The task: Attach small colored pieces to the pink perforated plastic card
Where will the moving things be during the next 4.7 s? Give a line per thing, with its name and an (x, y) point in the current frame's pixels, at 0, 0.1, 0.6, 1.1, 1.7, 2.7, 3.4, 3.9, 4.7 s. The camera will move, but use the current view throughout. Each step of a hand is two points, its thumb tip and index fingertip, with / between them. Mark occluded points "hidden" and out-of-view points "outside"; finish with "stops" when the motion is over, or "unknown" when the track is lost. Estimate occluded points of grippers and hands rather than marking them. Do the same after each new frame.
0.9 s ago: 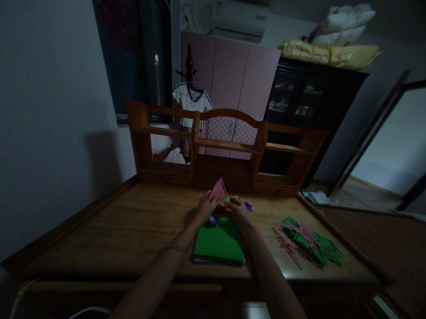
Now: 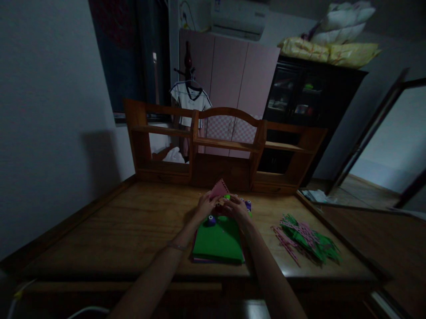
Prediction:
small lime green craft punch: (227, 198) (227, 198) (227, 198) (227, 197) (227, 198) (228, 200) (229, 198) (237, 195) (236, 196)
right hand: (226, 200)/(226, 196) (226, 200)/(225, 195) (225, 200)/(225, 197) (225, 200)/(225, 197) (226, 200)/(226, 197) (227, 201)/(227, 201) (229, 195)/(228, 198) (244, 191)/(234, 196) (242, 191)/(233, 198)

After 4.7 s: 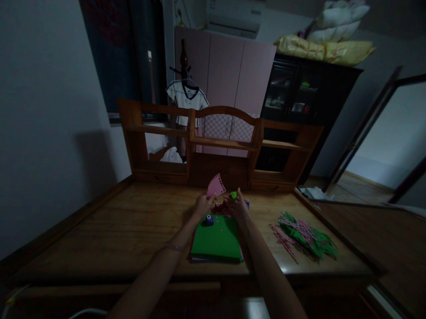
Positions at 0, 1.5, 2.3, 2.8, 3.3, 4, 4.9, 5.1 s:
small lime green craft punch: (234, 195) (236, 194) (235, 194) (231, 195) (227, 196) stops

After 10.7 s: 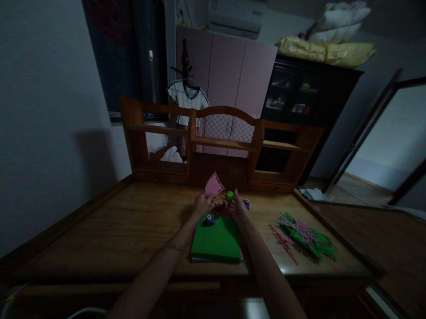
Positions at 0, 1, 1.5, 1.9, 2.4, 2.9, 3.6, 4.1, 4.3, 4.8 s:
small lime green craft punch: (230, 195) (240, 196) (240, 196) (240, 196) (234, 193) (232, 193) (237, 195) (233, 193) (232, 193) (234, 196)
right hand: (236, 190)/(227, 197) (243, 190)/(237, 198) (246, 189)/(237, 199) (245, 190)/(234, 199) (238, 191)/(235, 188) (231, 196)/(233, 192) (239, 190)/(234, 196) (236, 192)/(234, 191) (231, 197)/(234, 190) (235, 191)/(228, 193)

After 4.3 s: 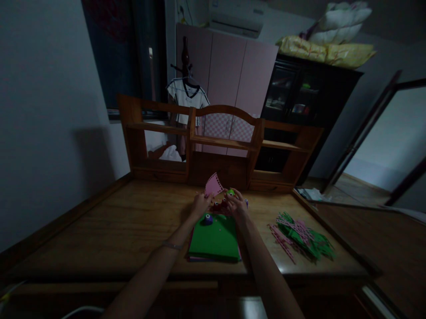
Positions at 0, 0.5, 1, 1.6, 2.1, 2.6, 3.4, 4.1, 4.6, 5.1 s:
right hand: (229, 197)/(233, 189) (234, 190)/(226, 193) (233, 194)/(232, 193) (234, 192)/(231, 192) (241, 188)/(234, 197) (235, 191)/(233, 190) (238, 189)/(234, 196) (230, 197)/(234, 187) (243, 188)/(237, 201) (230, 194)/(230, 192)

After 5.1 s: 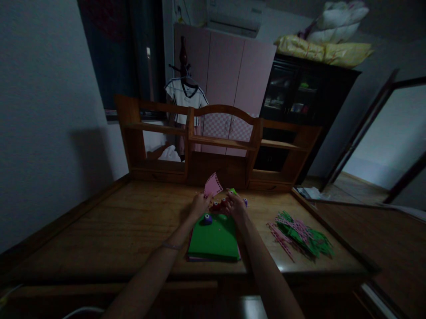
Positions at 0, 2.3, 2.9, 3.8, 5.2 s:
pink perforated card: (212, 185) (214, 191) (216, 189) (217, 189) (195, 183)
small lime green craft punch: (232, 191) (220, 207) stops
left hand: (212, 194)/(211, 200) (219, 199)/(217, 199) (217, 197)/(215, 198) (216, 195)/(215, 195) (203, 192)/(202, 193)
right hand: (229, 194)/(229, 191) (224, 197)/(223, 198) (226, 196)/(224, 198) (226, 196)/(225, 199) (247, 193)/(246, 193)

